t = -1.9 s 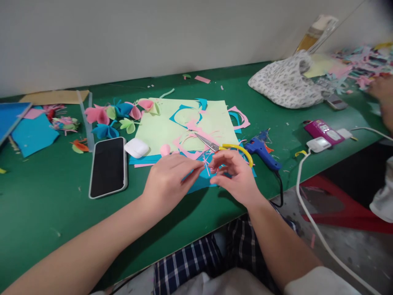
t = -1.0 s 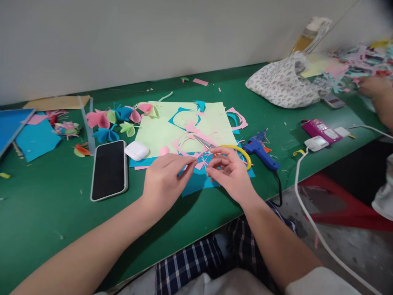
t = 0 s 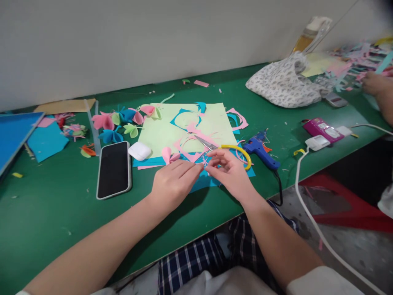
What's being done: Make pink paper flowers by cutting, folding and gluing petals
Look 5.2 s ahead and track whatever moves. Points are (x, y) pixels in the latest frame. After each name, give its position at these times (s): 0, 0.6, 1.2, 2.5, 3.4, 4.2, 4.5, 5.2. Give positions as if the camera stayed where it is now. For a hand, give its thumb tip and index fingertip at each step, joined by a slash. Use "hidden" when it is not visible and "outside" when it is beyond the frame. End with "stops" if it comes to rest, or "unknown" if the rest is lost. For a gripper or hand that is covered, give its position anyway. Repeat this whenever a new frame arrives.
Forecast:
thin pink paper strip: (204, 165) (206, 164) (205, 166) (206, 169) (209, 167) (217, 197) (220, 209) (215, 175)
left hand: (197, 172)/(202, 169) (205, 166)/(204, 163) (202, 165)/(201, 167) (198, 172)/(196, 171) (204, 179)/(204, 169) (204, 177)/(207, 168) (205, 177)/(208, 170) (208, 177)/(214, 175)
right hand: (206, 167)/(208, 156) (208, 162)/(211, 158) (206, 165)/(207, 157) (207, 164)/(209, 162) (215, 184)/(212, 173) (223, 225)/(222, 208) (235, 220)/(227, 220) (218, 177)/(220, 177)

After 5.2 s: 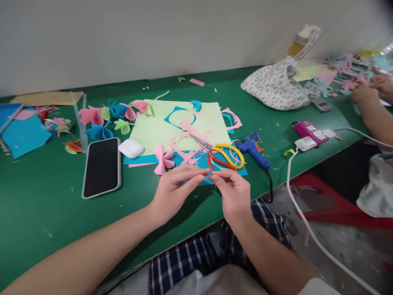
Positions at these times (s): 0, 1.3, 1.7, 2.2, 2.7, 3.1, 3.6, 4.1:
thin pink paper strip: (209, 173) (197, 178) (205, 183) (204, 183) (200, 180) (203, 198) (194, 172) (197, 171)
left hand: (202, 175)/(207, 173) (198, 174)/(200, 173) (201, 183)/(206, 181) (201, 183)/(206, 181) (195, 179)/(202, 177) (198, 193)/(209, 191) (190, 176)/(201, 171) (193, 171)/(199, 168)
right hand: (212, 175)/(213, 175) (225, 171)/(203, 166) (218, 164)/(205, 162) (209, 181)/(217, 145) (217, 170)/(196, 177) (198, 190)/(189, 186) (190, 202)/(185, 198) (216, 175)/(207, 163)

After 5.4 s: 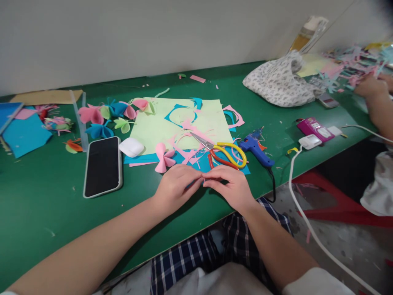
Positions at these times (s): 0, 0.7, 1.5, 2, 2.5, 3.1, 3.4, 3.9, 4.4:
right hand: (204, 183)/(201, 179) (205, 179)/(201, 180) (206, 178)/(203, 178) (208, 176)/(205, 176) (210, 175)/(208, 175) (209, 176)/(208, 176) (213, 173)/(208, 173) (210, 175)/(209, 175) (207, 178)/(210, 179)

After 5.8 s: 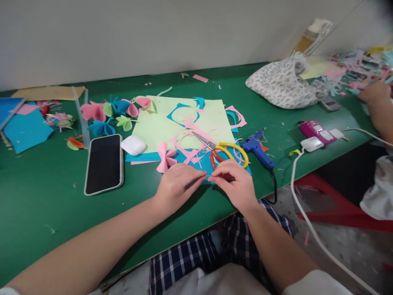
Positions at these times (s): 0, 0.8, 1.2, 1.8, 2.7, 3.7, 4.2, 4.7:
thin pink paper strip: (208, 176) (207, 173) (208, 175) (206, 172) (207, 173) (210, 175) (205, 169) (202, 165)
left hand: (204, 177)/(206, 176) (203, 175)/(205, 172) (203, 177)/(205, 175) (201, 174)/(202, 172) (200, 175)/(202, 174) (213, 177)/(210, 180) (171, 164)/(168, 154) (161, 167)/(166, 153)
right hand: (209, 177)/(212, 178) (213, 174)/(209, 172) (210, 175)/(212, 176) (212, 176)/(206, 168) (207, 184)/(215, 167) (212, 174)/(210, 175) (207, 171)/(206, 174) (205, 164)/(204, 170)

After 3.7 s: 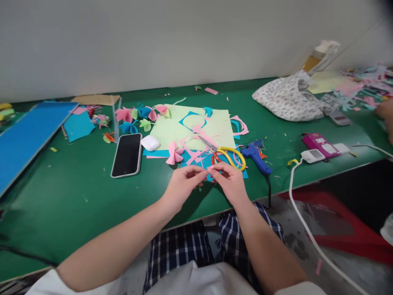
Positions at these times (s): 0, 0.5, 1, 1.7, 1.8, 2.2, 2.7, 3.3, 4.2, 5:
pink folded paper flower: (175, 154) (174, 154) (175, 153) (193, 164) (194, 164) (199, 156) (201, 154) (194, 162) (188, 156) (188, 157)
blue hot glue gun: (255, 156) (255, 156) (255, 156) (255, 156) (255, 156) (255, 156) (255, 156) (255, 156) (267, 146) (238, 177)
thin pink paper strip: (208, 170) (204, 167) (203, 164) hidden hidden hidden hidden hidden hidden hidden
left hand: (209, 172)/(207, 175) (177, 158)/(176, 151) (169, 161)/(174, 151) (192, 156)/(190, 144) (193, 155)/(190, 143) (188, 155)/(186, 147) (200, 167)/(200, 163) (183, 165)/(186, 164) (175, 162)/(179, 162) (178, 166)/(182, 164)
right hand: (209, 170)/(208, 171) (206, 168)/(205, 171) (206, 163)/(205, 169) (196, 168)/(192, 158) (199, 166)/(195, 159) (211, 155)/(208, 154) (209, 156)/(212, 154) (235, 166)/(234, 162) (262, 151)/(274, 147) (253, 185)/(227, 189)

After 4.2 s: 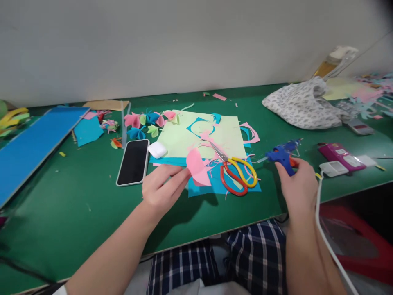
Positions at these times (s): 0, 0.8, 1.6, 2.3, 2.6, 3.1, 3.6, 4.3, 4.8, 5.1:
blue hot glue gun: (282, 157) (252, 192) stops
left hand: (185, 174)/(189, 174) (188, 178)/(192, 177) (190, 180)/(193, 181) stops
right hand: (277, 163)/(289, 158) (277, 209)/(243, 208) (274, 208)/(242, 208) (278, 210)/(242, 212) (278, 209)/(243, 217) (273, 206)/(243, 209) (272, 208)/(245, 217) (274, 209)/(243, 213) (276, 206)/(242, 205) (275, 207)/(243, 213)

